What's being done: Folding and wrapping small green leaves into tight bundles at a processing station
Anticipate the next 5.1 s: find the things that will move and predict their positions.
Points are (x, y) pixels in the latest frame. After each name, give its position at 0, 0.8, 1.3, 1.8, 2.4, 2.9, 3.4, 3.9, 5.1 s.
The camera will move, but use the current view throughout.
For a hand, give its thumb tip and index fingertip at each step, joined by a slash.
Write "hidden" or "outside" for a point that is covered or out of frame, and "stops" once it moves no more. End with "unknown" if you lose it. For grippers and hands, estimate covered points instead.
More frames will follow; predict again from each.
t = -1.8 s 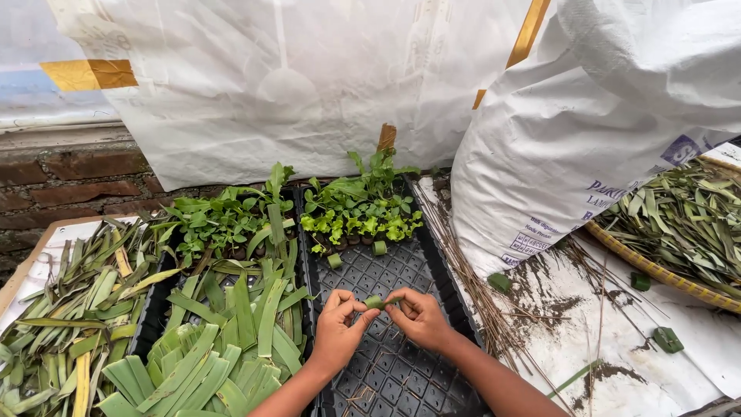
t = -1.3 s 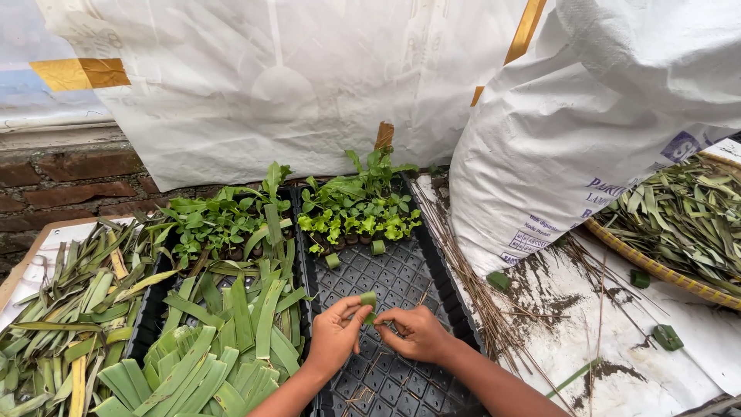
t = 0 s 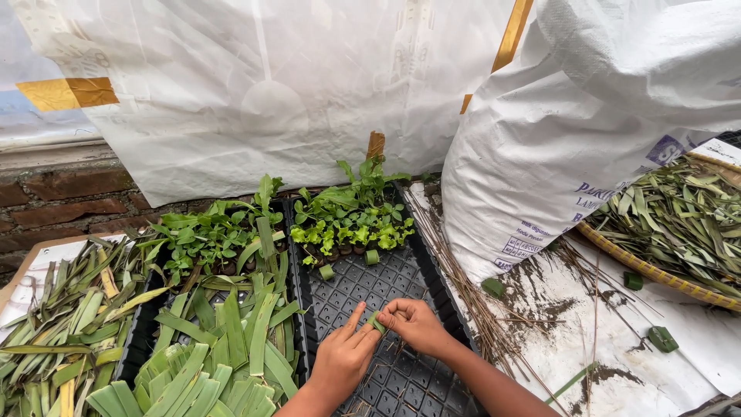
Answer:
small rolled green leaf bundle: (376, 321) (377, 310) (377, 310) (374, 314) (363, 315) (362, 313) (360, 313) (366, 316) (366, 329)
left hand: (374, 335)/(377, 336) (366, 325)/(363, 314) (366, 333)/(373, 327) (371, 327)/(365, 316) (364, 319)/(355, 296) (366, 321)/(356, 305) (364, 319)/(348, 297) (370, 324)/(351, 297) (366, 327)/(354, 302)
right hand: (377, 315)/(381, 324) (382, 310)/(382, 315) (382, 312)/(382, 317) (381, 316)/(383, 322) (389, 310)/(392, 312) (391, 313)/(378, 290) (380, 315)/(378, 315) (378, 322)/(378, 326) (395, 304)/(386, 315)

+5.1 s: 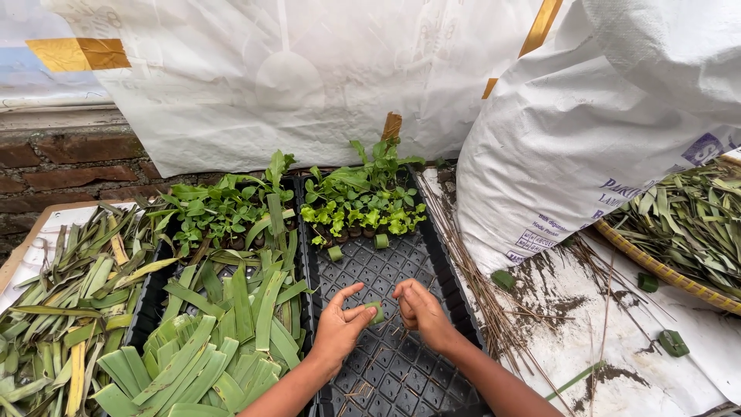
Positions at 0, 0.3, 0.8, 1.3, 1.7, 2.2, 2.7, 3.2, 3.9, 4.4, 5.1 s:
small rolled green leaf bundle: (374, 313) (374, 312) (369, 306) (361, 299) (364, 305) (371, 310) (376, 307) (378, 310) (379, 311) (375, 305) (376, 305)
left hand: (375, 311)/(363, 286) (374, 308)/(363, 287) (371, 306)/(359, 286) (361, 299)/(351, 285) (366, 305)/(355, 288) (371, 309)/(364, 294) (378, 313)/(371, 292) (379, 316)/(373, 294) (380, 318)/(371, 294) (372, 309)/(362, 285) (374, 309)/(357, 285)
right hand: (406, 290)/(395, 300) (403, 289)/(394, 308) (388, 307)/(384, 305) (390, 355)/(390, 349) (398, 323)/(390, 322) (384, 315)/(378, 306) (383, 323)/(392, 319) (386, 322)/(395, 324) (383, 323)/(398, 323) (384, 311)/(388, 305) (390, 303)/(401, 302)

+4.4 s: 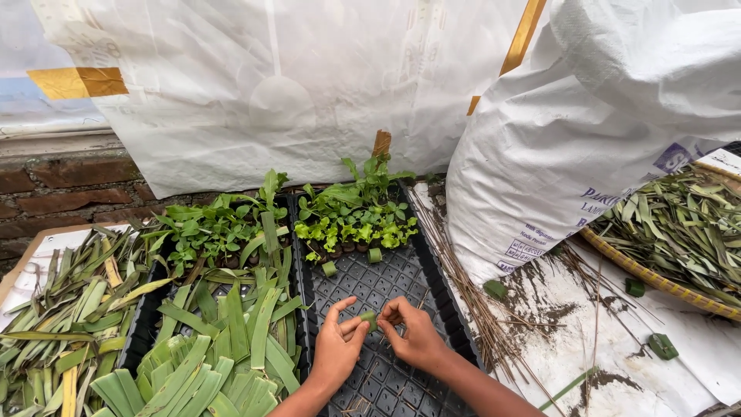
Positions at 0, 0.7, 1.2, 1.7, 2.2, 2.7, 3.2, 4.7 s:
left hand: (367, 324)/(356, 300) (368, 323)/(351, 300) (370, 324)/(355, 302) (369, 324)/(356, 302) (370, 323)/(360, 307) (368, 324)/(360, 306) (370, 326)/(366, 313) (368, 325)/(365, 307)
right hand: (379, 326)/(383, 319) (385, 316)/(395, 315) (385, 320)/(395, 314) (384, 325)/(393, 325) (386, 321)/(399, 320) (383, 320)/(399, 313) (386, 321)/(400, 311) (383, 319)/(396, 304)

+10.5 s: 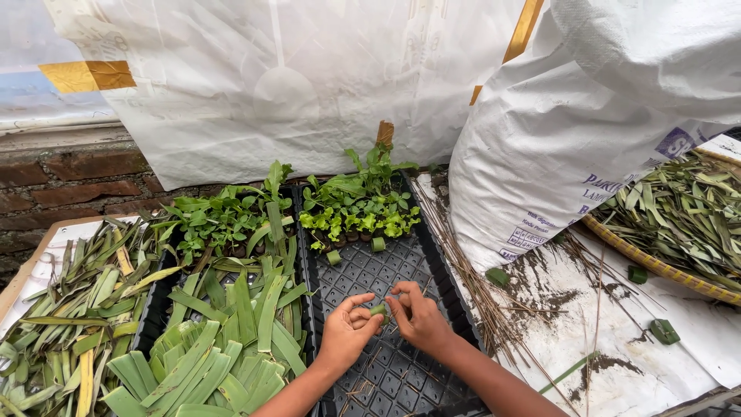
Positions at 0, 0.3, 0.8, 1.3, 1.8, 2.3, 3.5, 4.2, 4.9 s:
small rolled green leaf bundle: (379, 312) (348, 296) (342, 299) (340, 300) (343, 299) (342, 298) (341, 298) (342, 295) (352, 295)
small rolled green leaf bundle: (377, 243) (377, 243) (377, 243) hidden hidden hidden (351, 244) (338, 253) (340, 255)
left hand: (382, 317)/(375, 298) (347, 297)/(337, 285) (356, 294)/(335, 283) (355, 298)/(334, 282) (355, 300)/(336, 284) (355, 298)/(337, 282) (353, 298)/(335, 282) (353, 295)/(335, 282) (353, 297)/(342, 285)
right hand: (389, 304)/(392, 296) (388, 299)/(384, 289) (377, 288)/(381, 284) (357, 257)/(353, 250) (330, 268)/(337, 253) (322, 274)/(330, 255) (348, 250)/(350, 235) (336, 267)/(335, 237) (365, 296)/(364, 293)

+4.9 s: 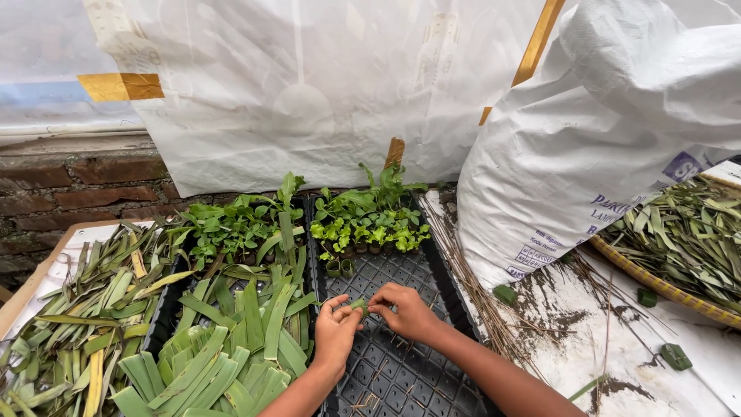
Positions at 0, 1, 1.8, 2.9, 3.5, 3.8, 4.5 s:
small rolled green leaf bundle: (359, 307) (364, 314) (367, 312) (368, 307) (359, 274) (367, 270) (367, 270)
left hand: (359, 309)/(349, 297) (364, 314)/(353, 310) (366, 316)/(356, 315) (364, 311)/(354, 295) (303, 318)/(271, 289) (270, 315)/(258, 280) (299, 372)/(280, 320)
right hand: (371, 309)/(370, 306) (374, 317)/(372, 315) (376, 319)/(373, 318) (374, 311)/(378, 312) (353, 279)/(356, 268) (333, 313)/(332, 296) (345, 339)/(338, 324)

